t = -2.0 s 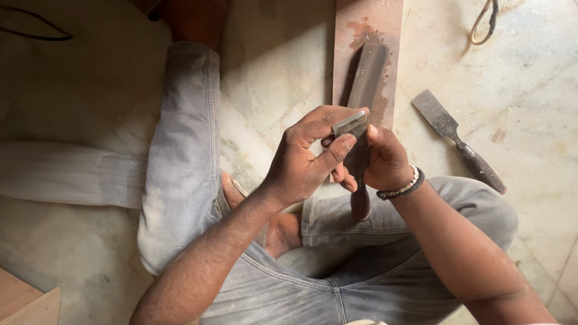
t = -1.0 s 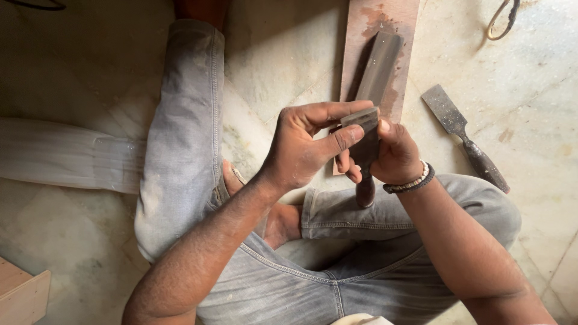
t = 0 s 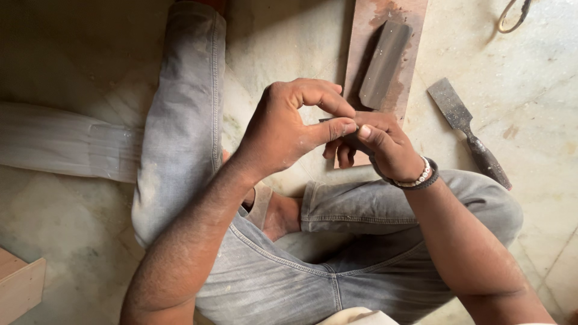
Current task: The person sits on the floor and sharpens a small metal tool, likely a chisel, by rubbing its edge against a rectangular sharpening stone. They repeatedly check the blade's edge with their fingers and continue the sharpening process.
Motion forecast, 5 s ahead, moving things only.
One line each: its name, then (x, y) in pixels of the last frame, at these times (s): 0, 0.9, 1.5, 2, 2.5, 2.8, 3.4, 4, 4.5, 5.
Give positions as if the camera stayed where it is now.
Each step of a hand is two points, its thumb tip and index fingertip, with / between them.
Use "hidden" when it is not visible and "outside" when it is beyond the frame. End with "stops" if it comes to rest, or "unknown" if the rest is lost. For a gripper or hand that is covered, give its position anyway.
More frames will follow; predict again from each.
wide chisel with reddish-brown wooden handle: (358, 143) (375, 141) (367, 146) (367, 145) (368, 142) (371, 138) (371, 139) (372, 142) (372, 141) (366, 136)
left hand: (352, 126)/(349, 119) (335, 90)/(343, 103) (364, 120)/(380, 100) (363, 120)/(370, 106) (359, 111)/(353, 107) (357, 106)/(359, 97) (350, 94)/(358, 90) (359, 106)/(362, 94) (362, 112)/(358, 102) (355, 103)/(368, 90)
right hand: (365, 126)/(336, 139) (403, 108)/(350, 121) (393, 114)/(346, 127) (395, 111)/(348, 130) (398, 107)/(351, 118) (405, 101)/(359, 120) (403, 102)/(350, 118) (400, 94)/(359, 122) (401, 94)/(360, 121) (395, 103)/(348, 113)

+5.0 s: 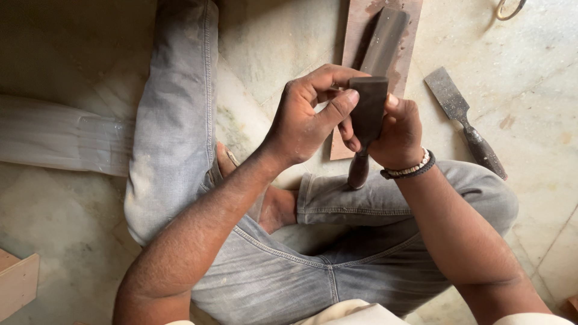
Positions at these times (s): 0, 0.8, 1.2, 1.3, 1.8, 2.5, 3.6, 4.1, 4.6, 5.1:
wide chisel with reddish-brown wooden handle: (366, 130) (363, 128) (367, 108) (368, 101) (365, 91) (367, 96) (371, 100) (356, 105) (365, 97) (369, 102)
left hand: (355, 96)/(368, 83) (363, 101)/(371, 93) (359, 96)/(371, 63) (354, 91)/(369, 59) (357, 94)/(361, 65) (355, 88)/(353, 81) (338, 73)/(339, 67) (362, 92)/(356, 79) (352, 81)/(345, 74) (336, 70)/(334, 72)
right hand: (394, 96)/(346, 107) (384, 106)/(343, 92) (369, 113)/(366, 91) (365, 109)/(367, 83) (351, 101)/(367, 79) (346, 107)/(348, 99) (359, 92)/(349, 100) (337, 111)/(336, 117) (350, 99)/(343, 106) (357, 92)/(348, 104)

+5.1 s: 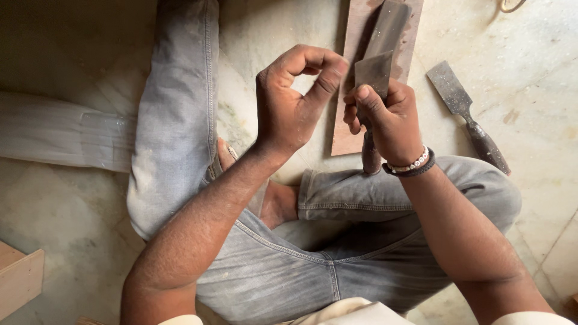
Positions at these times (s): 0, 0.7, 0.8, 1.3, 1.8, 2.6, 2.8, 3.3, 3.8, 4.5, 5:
wide chisel with reddish-brown wooden handle: (373, 99) (374, 95) (373, 96) (363, 111) (363, 109) (360, 109) (360, 109) (358, 109) (360, 109) (362, 109) (363, 97)
left hand: (341, 67)/(338, 69) (365, 85)/(374, 59) (370, 78)/(377, 56) (360, 68)/(365, 67) (354, 65)/(367, 57) (347, 65)/(368, 54) (347, 67)/(367, 56) (339, 57)/(357, 55) (349, 55)/(357, 53) (350, 59)/(356, 57) (348, 66)/(352, 57)
right hand: (361, 89)/(351, 100) (358, 95)/(347, 103) (359, 93)/(350, 105) (358, 86)/(351, 97) (363, 82)/(351, 90) (356, 85)/(352, 94) (357, 86)/(350, 93) (355, 85)/(348, 92) (361, 82)/(352, 90) (362, 80)/(351, 87) (359, 97)/(345, 69)

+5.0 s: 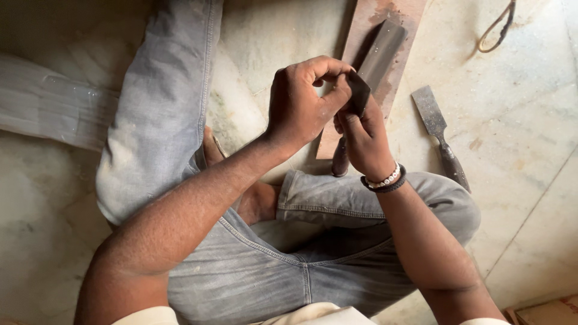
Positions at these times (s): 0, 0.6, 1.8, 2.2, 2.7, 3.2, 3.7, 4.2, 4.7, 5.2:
wide chisel with reddish-brown wooden handle: (352, 110) (352, 107) (419, 115) (438, 108) (432, 106) (421, 116) (411, 130) (419, 120) (416, 122) (417, 108)
left hand: (345, 79)/(349, 72) (345, 76)/(348, 70) (341, 137)/(348, 83) (369, 90)/(354, 39) (346, 73)/(344, 69) (359, 105)/(342, 72) (340, 155)/(357, 97) (356, 145)/(357, 90) (338, 144)/(353, 96) (354, 126)/(337, 65)
right hand: (346, 110)/(336, 83) (346, 105)/(339, 77) (382, 75)/(378, 87) (425, 59)/(408, 87) (400, 58)/(401, 53) (381, 90)/(391, 58) (368, 114)/(367, 82) (377, 95)/(377, 69) (377, 98)/(370, 70) (381, 84)/(376, 53)

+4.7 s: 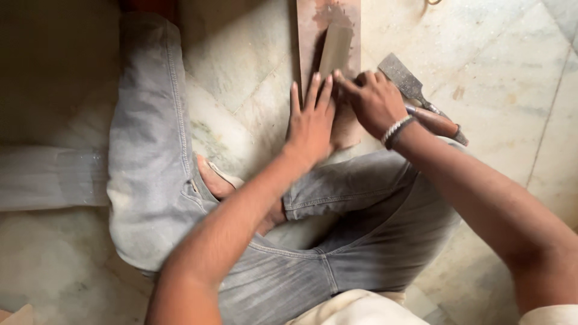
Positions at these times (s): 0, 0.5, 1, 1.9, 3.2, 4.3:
wide chisel with reddish-brown wooden handle: (394, 105) (389, 91) (368, 121) outside (456, 65) (433, 46)
rectangular grey sharpening stone: (334, 58) (334, 58) (334, 58) (334, 58) (334, 58) outside
left hand: (327, 145)/(328, 97) (335, 124)/(301, 76) (248, 169)/(219, 139) outside (309, 71)/(290, 42) outside
right hand: (350, 93)/(335, 70) (348, 80)/(333, 55) (337, 109)/(325, 80) outside (409, 39)/outside (394, 35)/outside

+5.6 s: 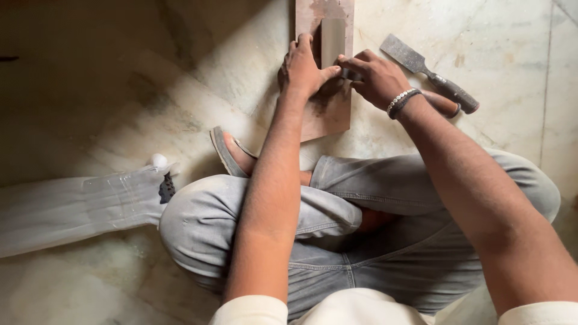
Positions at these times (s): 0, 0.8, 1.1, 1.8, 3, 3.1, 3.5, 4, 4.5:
wide chisel with reddish-brown wooden handle: (397, 88) (392, 76) (399, 92) (393, 97) (382, 66) (381, 95) (378, 81) (378, 107) (378, 73)
left hand: (336, 71)/(308, 40) (339, 48)/outside (343, 68)/(305, 9) (338, 74)/(301, 24) (335, 34)/outside (335, 70)/(308, 15) (335, 58)/(315, 7) (340, 140)/(333, 83) (343, 108)/(336, 44)
right hand: (352, 85)/(339, 58) (352, 65)/(344, 37) (357, 84)/(341, 68) (353, 86)/(339, 64) (351, 60)/(337, 32) (355, 85)/(336, 64) (357, 72)/(334, 51) (355, 102)/(338, 76) (353, 61)/(340, 34)

